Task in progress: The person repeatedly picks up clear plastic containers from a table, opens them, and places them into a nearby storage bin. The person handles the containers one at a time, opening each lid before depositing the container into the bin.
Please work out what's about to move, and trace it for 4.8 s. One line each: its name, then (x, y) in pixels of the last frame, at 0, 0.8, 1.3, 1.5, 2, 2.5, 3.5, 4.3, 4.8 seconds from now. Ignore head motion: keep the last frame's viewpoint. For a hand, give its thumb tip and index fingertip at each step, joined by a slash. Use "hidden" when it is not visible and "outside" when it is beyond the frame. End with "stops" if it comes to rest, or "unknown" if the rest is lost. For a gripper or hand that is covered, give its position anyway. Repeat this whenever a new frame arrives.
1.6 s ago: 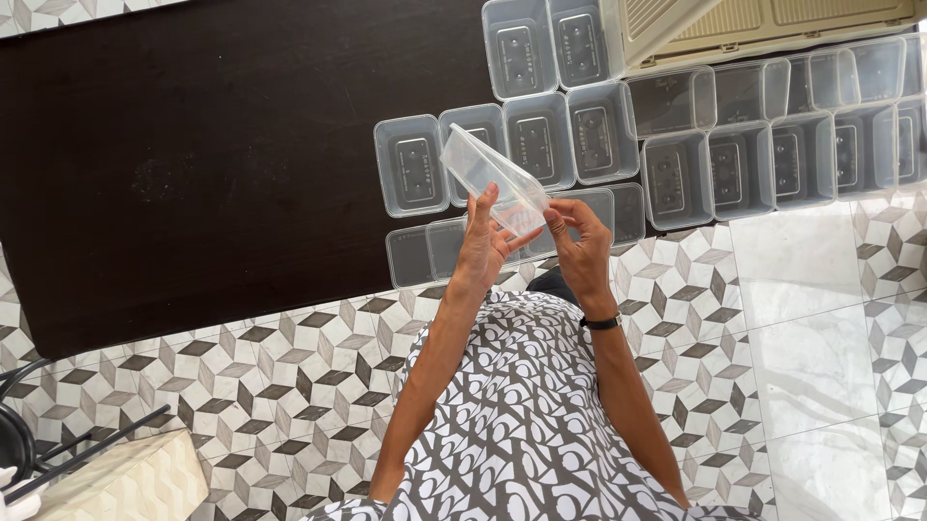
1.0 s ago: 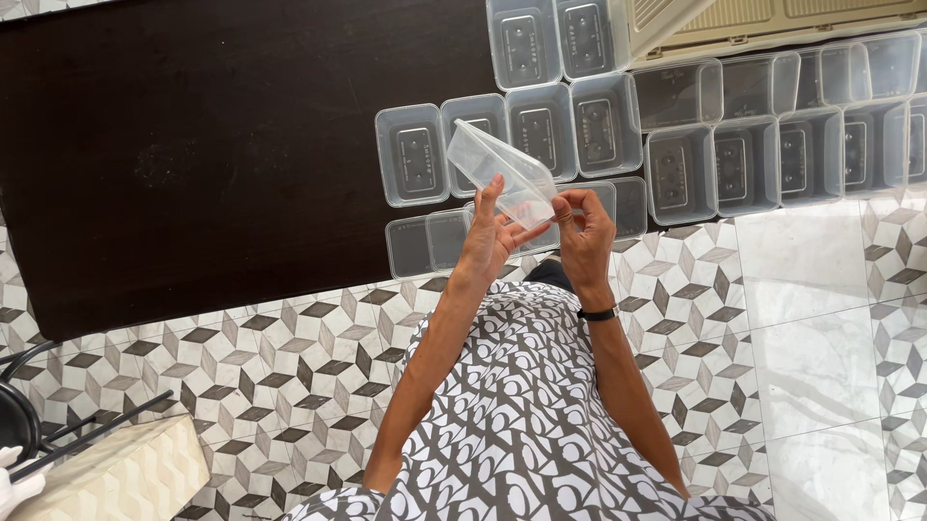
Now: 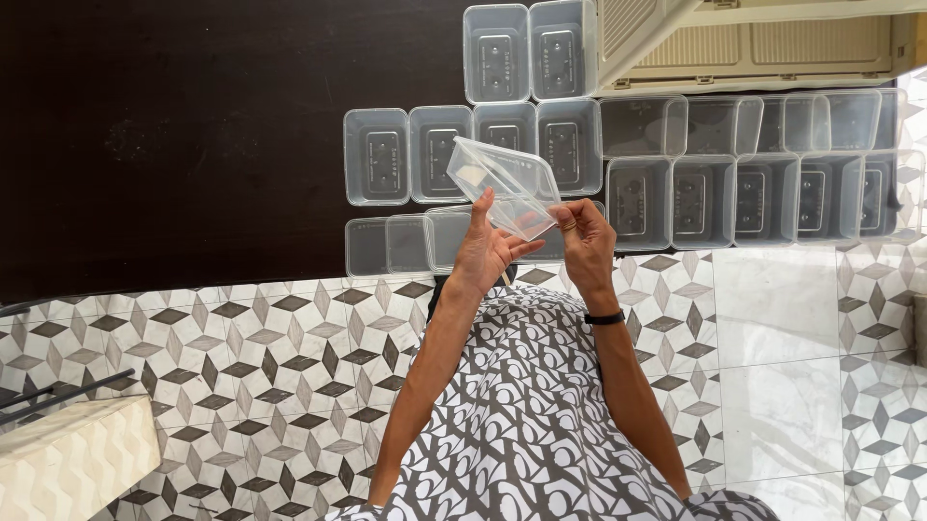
clear plastic container: (501, 188) (507, 201) (481, 225) (476, 233) (446, 232) (420, 225) (423, 225) (424, 222) (437, 170)
clear plastic lid: (511, 172) (518, 189) (494, 216) (489, 223) (454, 224) (429, 217) (432, 217) (433, 215) (449, 154)
left hand: (485, 197)/(497, 196) (534, 244)/(470, 202) (486, 230)/(430, 193) (502, 237)/(434, 187) (479, 243)/(412, 185) (443, 234)/(392, 174) (443, 248)/(398, 177) (438, 266)/(402, 185) (422, 223)/(379, 199)
right hand: (559, 209)/(554, 213) (546, 221)/(542, 213) (531, 240)/(524, 239) (522, 231)/(517, 226) (483, 206)/(479, 213) (455, 191)/(452, 200) (455, 196)/(455, 205) (446, 204)/(447, 206) (481, 190)/(480, 182)

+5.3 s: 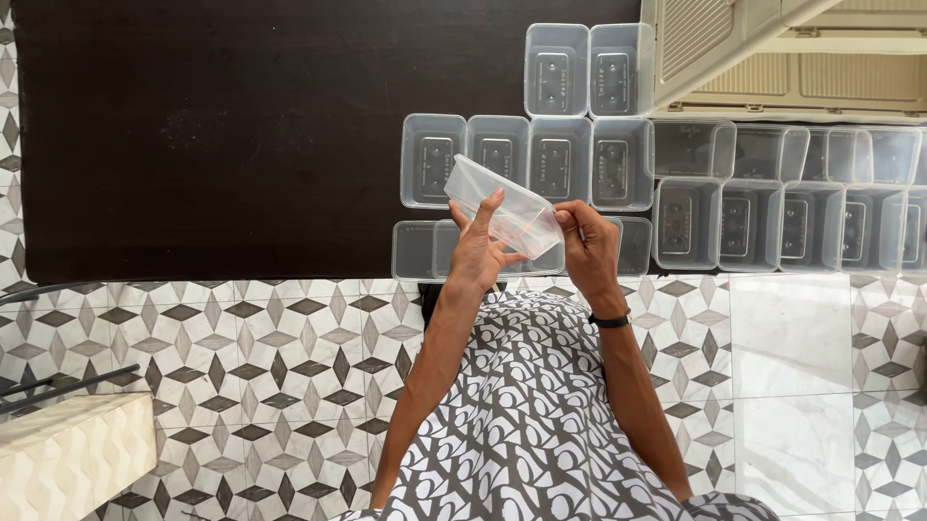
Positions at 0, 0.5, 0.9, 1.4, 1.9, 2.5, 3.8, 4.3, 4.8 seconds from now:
clear plastic container: (501, 208) (494, 216) (495, 210) (506, 219) (513, 218) (514, 222) (507, 227) (494, 210) (529, 231)
clear plastic lid: (508, 190) (500, 194) (504, 190) (516, 198) (523, 198) (528, 202) (553, 206) (566, 194) (544, 182)
left hand: (496, 200)/(451, 207) (502, 208)/(442, 210) (510, 212)/(434, 202) (517, 219)/(446, 203) (515, 214)/(457, 205) (510, 215)/(460, 204) (501, 226)/(462, 214) (452, 221)/(469, 195) (484, 239)/(484, 208)
right hand: (560, 206)/(553, 211) (553, 217)/(547, 216) (552, 218)/(550, 213) (569, 221)/(561, 220) (566, 221)/(564, 220) (557, 243)/(561, 245) (588, 222)/(591, 215) (606, 222)/(605, 214) (579, 233)/(579, 223)

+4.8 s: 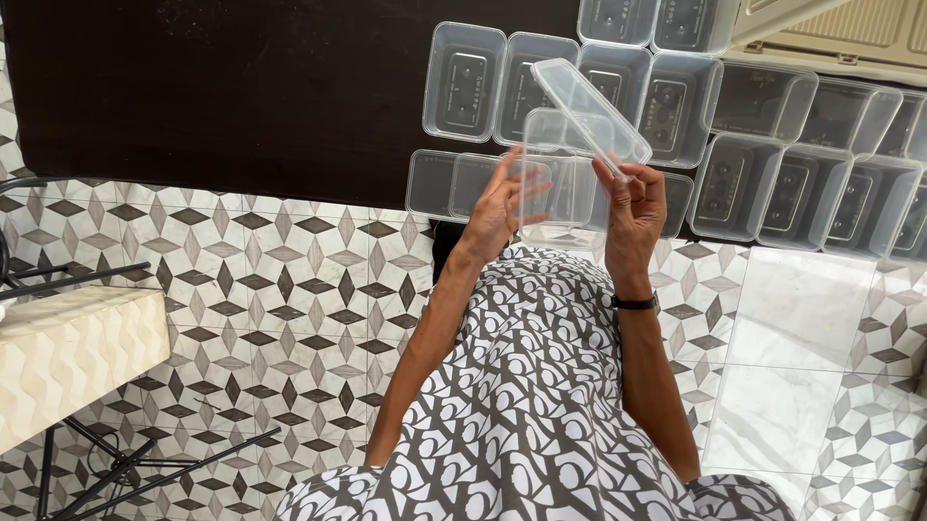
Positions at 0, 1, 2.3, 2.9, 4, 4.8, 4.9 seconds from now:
clear plastic container: (562, 174) (390, 166) (374, 117) (444, 112) outside outside outside
clear plastic lid: (589, 117) (532, 145) (543, 177) (552, 162) stops
left hand: (512, 176)/(515, 142) (358, 156)/(345, 132) (337, 105)/(331, 80) (412, 82)/(409, 54) outside outside outside
right hand: (619, 181)/(621, 169) (563, 192)/(563, 187) (491, 198)/(492, 194) (500, 124)/(493, 127) outside outside outside

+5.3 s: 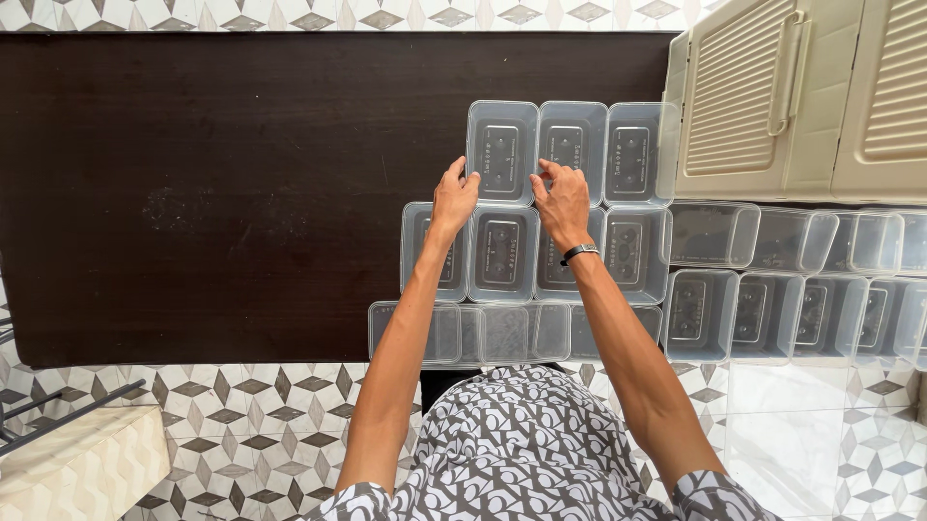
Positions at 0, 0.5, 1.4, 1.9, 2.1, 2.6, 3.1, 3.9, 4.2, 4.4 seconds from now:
clear plastic container: (501, 151) (684, 111) stops
left hand: (474, 174)/(459, 158) (494, 180)/(488, 159) (655, 248)/(654, 223) (828, 270)/(832, 244) (896, 277)/(902, 251) outside outside outside outside outside
right hand: (532, 175)/(542, 160) (524, 183)/(525, 173) (676, 253)/(675, 243) (874, 284)/(873, 274) outside outside outside outside outside outside

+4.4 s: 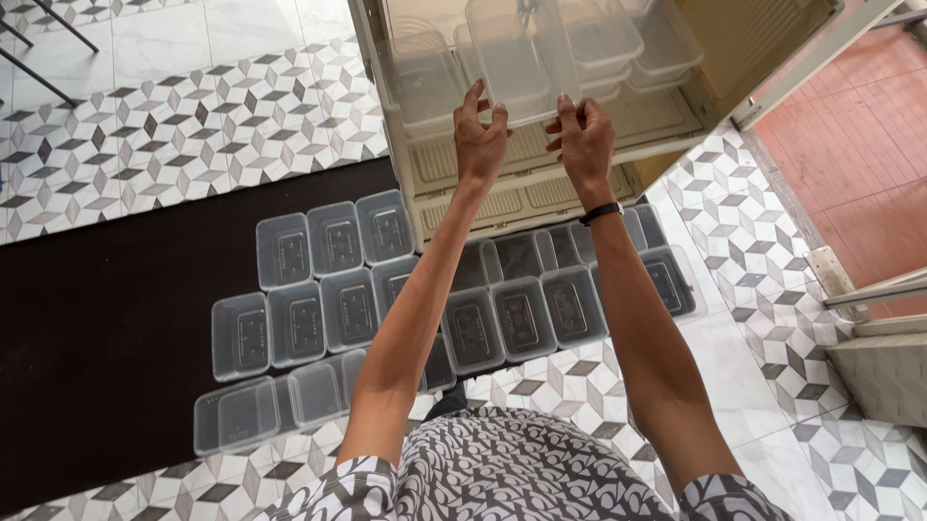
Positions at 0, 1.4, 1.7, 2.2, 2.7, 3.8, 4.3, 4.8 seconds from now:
clear plastic container: (521, 61) (477, 452) (451, 459) (378, 466) (327, 477) (328, 481) (330, 480) (317, 480)
clear plastic lid: (521, 51) (476, 453) (449, 461) (375, 466) (330, 472) (333, 474) (336, 472) (322, 473)
left hand: (499, 102)/(481, 78) (454, 474)/(441, 446) (431, 480)/(420, 453) (346, 464)/(366, 436) (330, 483)/(357, 440) (362, 472)/(327, 454) (360, 475)/(332, 455) (350, 470)/(324, 443)
right hand: (564, 93)/(560, 120) (514, 478)/(513, 496) (493, 482)/(491, 499) (434, 483)/(431, 503) (403, 484)/(413, 493) (386, 490)/(388, 483) (391, 481)/(393, 480) (379, 487)/(382, 479)

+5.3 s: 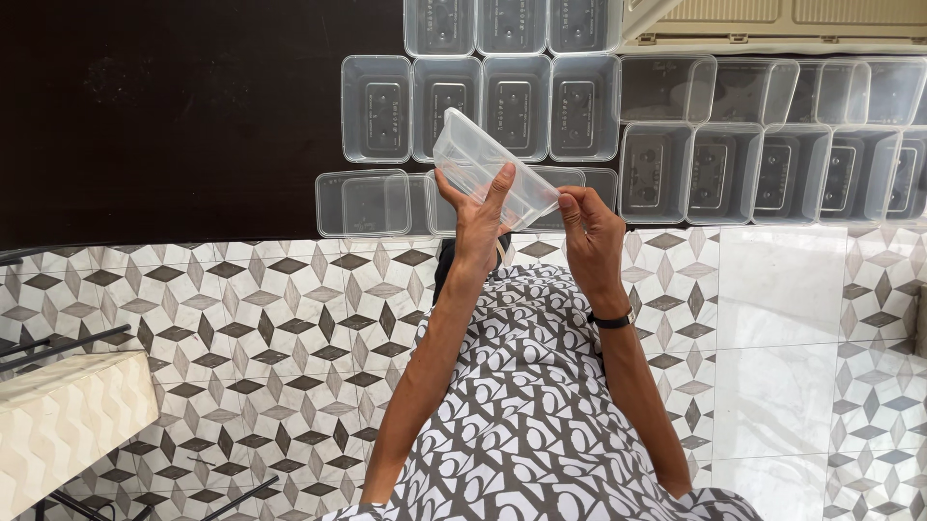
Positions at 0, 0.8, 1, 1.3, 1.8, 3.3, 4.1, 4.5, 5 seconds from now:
clear plastic container: (492, 174) (508, 178) (497, 179) (491, 179) (514, 183) (510, 183) (495, 185) (476, 188) (455, 165)
clear plastic lid: (504, 156) (525, 161) (505, 160) (498, 160) (532, 159) (522, 171) (511, 169) (490, 172) (469, 154)
left hand: (509, 175)/(437, 172) (520, 183)/(452, 175) (498, 175)/(451, 177) (484, 173)/(463, 175) (499, 181)/(496, 172) (521, 191)/(455, 146) (483, 175)/(461, 159) (455, 174)/(442, 175) (463, 187)/(438, 152)
right hand: (562, 197)/(554, 196) (591, 179)/(577, 190) (574, 192)/(566, 186) (557, 199)/(554, 198) (586, 187)/(578, 198) (538, 212)/(556, 188) (520, 203)/(520, 185) (492, 193)/(498, 184) (449, 176)/(467, 164)

